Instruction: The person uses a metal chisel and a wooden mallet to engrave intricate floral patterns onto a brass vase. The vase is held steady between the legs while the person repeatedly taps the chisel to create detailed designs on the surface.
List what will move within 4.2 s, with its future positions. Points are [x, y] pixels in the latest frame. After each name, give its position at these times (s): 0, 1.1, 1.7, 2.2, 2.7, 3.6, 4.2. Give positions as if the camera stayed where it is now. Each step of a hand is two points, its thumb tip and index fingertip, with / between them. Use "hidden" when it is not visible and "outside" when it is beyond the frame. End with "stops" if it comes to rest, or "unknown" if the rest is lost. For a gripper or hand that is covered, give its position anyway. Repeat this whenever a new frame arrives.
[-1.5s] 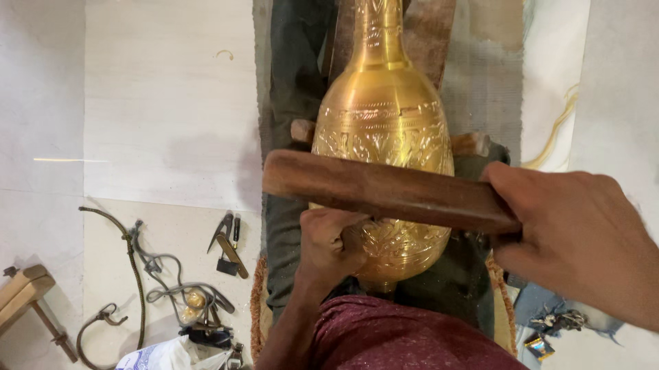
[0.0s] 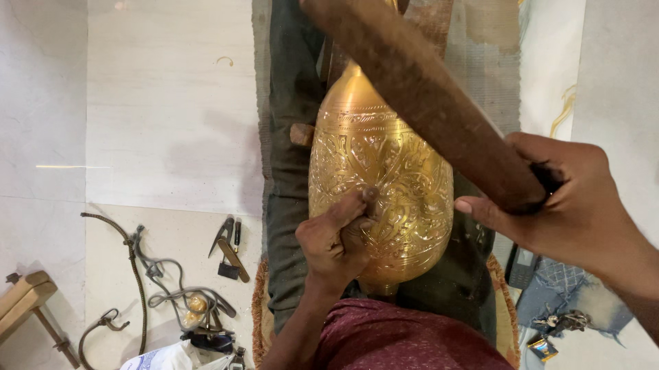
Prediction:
wooden mallet stick: [427, 103] [390, 196] [375, 171] [383, 153] [397, 163] [406, 132] [384, 207]
metal chisel: [369, 195] hidden hidden [384, 209] [386, 206] [384, 205] hidden
left hand: [356, 211]/[363, 189] [357, 227]/[370, 211] [353, 219]/[365, 203] [354, 227]/[373, 202] [357, 220]/[372, 204] [357, 225]/[368, 208] [361, 233]/[378, 215]
right hand: [457, 204]/[464, 167] [493, 244]/[499, 200] [482, 216]/[481, 181] [481, 226]/[495, 193] [495, 223]/[505, 193] [477, 205]/[482, 182] [486, 243]/[489, 201]

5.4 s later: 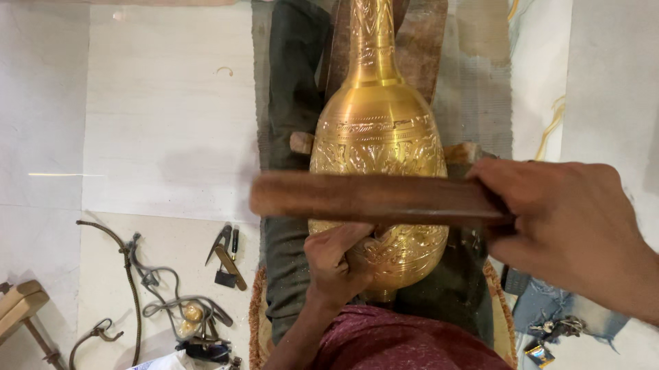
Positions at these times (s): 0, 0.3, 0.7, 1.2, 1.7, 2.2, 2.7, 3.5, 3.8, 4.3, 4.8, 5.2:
wooden mallet stick: [383, 199] [378, 204] [489, 128] [486, 234] [471, 226] [477, 228] [460, 225] [491, 232] [478, 229] [467, 219] [476, 219] [482, 223]
metal chisel: hidden hidden [281, 207] [254, 215] [256, 160] [247, 205] outside outside [289, 22] [291, 56] [300, 51] [309, 47]
left hand: [369, 252]/[374, 218] [356, 238]/[375, 226] [303, 215]/[285, 201] [272, 221]/[251, 210] [280, 173]/[257, 157] [268, 209]/[250, 201] outside/[352, 1] outside [311, 5]/[313, 19] [318, 75]/[305, 76] [374, 58]/[354, 47] [304, 49]/[317, 70]
right hand: [493, 235]/[489, 192] [482, 240]/[484, 205] [474, 204]/[490, 207] [450, 267]/[446, 254] [442, 253]/[437, 246] [447, 264]/[442, 245] [448, 247]/[439, 241] [451, 268]/[450, 210] [446, 264]/[447, 218] [442, 249]/[442, 225] [449, 252]/[448, 232] [454, 256]/[447, 234]

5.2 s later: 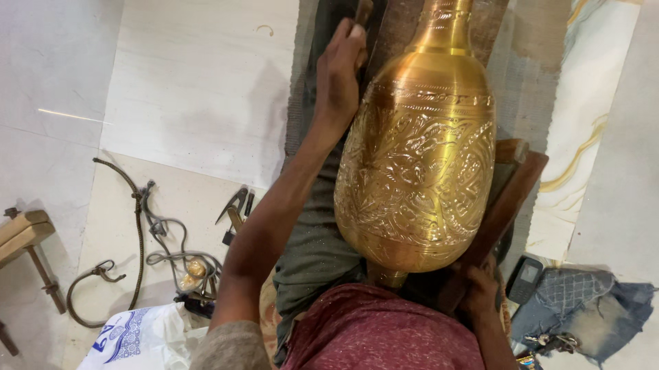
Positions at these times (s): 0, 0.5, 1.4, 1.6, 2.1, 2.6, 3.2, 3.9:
wooden mallet stick: [496, 228] [538, 249] [589, 261] [602, 268] outside [608, 326] outside [627, 344]
metal chisel: [362, 14] [458, 219] [491, 254] [489, 268] [482, 281] [483, 277] [484, 272] [490, 259]
left hand: [358, 16]/[365, 42] [439, 231]/[476, 198] [437, 227]/[496, 248] [463, 231]/[505, 265] [457, 248]/[467, 267] [453, 243]/[470, 264] [450, 238]/[481, 263] [444, 230]/[489, 245]
right hand: [462, 255]/[458, 234] [461, 289]/[470, 285] [511, 303]/[526, 300] [512, 305]/[530, 298] [537, 327]/[545, 342] [541, 320]/[552, 334] [555, 323]/[560, 337] [564, 319]/[591, 324]

